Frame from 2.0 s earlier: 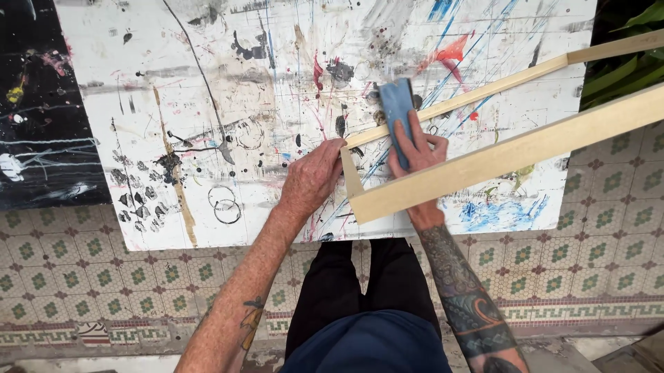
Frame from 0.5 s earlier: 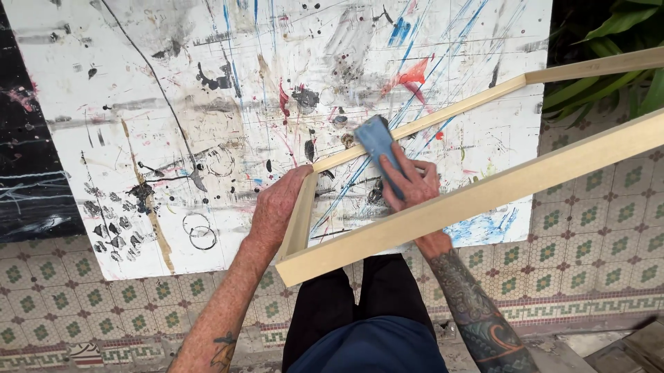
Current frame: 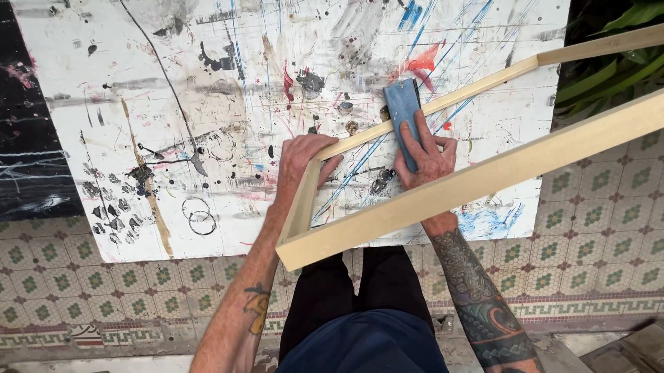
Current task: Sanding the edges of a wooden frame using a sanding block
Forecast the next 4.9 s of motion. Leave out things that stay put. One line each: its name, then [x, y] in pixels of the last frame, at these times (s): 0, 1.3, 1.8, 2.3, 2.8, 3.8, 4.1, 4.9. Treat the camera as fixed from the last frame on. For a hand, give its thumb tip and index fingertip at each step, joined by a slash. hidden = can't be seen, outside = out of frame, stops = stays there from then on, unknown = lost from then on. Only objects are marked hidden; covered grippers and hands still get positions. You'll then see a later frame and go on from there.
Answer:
blue sanding block: [407, 122] [402, 131] [383, 116] [429, 120] [394, 115] [408, 111] [433, 92] [426, 90]
light wooden frame: [477, 178] [483, 192] [476, 193] [482, 190] [477, 186] [489, 184] [487, 182] [470, 187]
left hand: [341, 159]/[337, 140] [342, 152]/[345, 139] [343, 152]/[346, 139] [343, 152]/[345, 138] [342, 153]/[345, 140] [341, 155]/[346, 139] [342, 156]/[345, 141] [394, 131]/[398, 116]
right hand: [401, 151]/[403, 123] [401, 156]/[397, 131] [391, 144]/[388, 119] [414, 149]/[413, 127] [404, 141]/[401, 117] [420, 138]/[416, 114] [438, 123]/[439, 96] [426, 129]/[426, 103]

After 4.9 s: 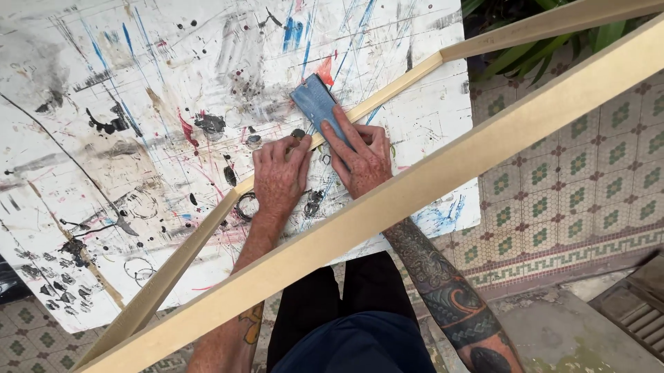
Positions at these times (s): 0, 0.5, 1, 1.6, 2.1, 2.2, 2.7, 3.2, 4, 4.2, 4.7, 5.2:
blue sanding block: [323, 114] [377, 121] [377, 93] [400, 73] [417, 102] [425, 69] [421, 98] [398, 95] [410, 80] [431, 74] [409, 98] [407, 82]
light wooden frame: [399, 197] [406, 219] [415, 215] [427, 198] [435, 196] [434, 190] [430, 193] [422, 194] [430, 190] [428, 187] [421, 193] [416, 188]
right hand: [337, 151]/[323, 129] [380, 150]/[374, 127] [388, 127]/[383, 101] [403, 117]/[400, 89] [417, 133]/[409, 109] [419, 116]/[416, 87] [420, 128]/[414, 104] [412, 124]/[406, 96] [417, 115]/[412, 87] [430, 112]/[424, 86] [418, 125]/[411, 101] [416, 121]/[411, 91]

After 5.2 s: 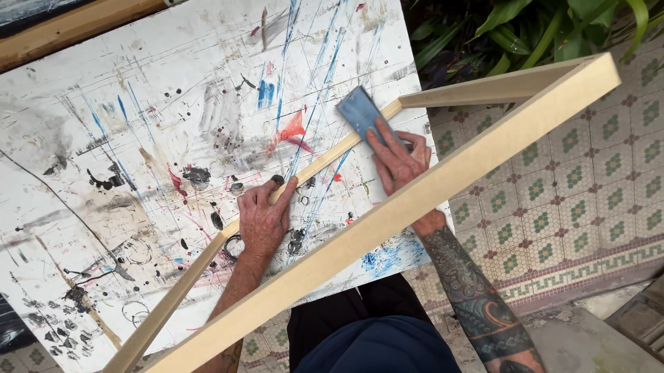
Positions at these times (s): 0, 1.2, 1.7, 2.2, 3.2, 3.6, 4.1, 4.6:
blue sanding block: [368, 124] [372, 118] [394, 121] [348, 143] [340, 144] [362, 147] [367, 118] [346, 152]
light wooden frame: [389, 218] [391, 214] [395, 213] [390, 216] [390, 219] [396, 221] [403, 220] [402, 217]
right hand: [381, 157]/[371, 133] [378, 154]/[371, 130] [395, 158]/[385, 136] [370, 165]/[358, 145] [361, 167]/[348, 145] [375, 172]/[361, 153] [369, 149]/[360, 126] [363, 176]/[349, 157]

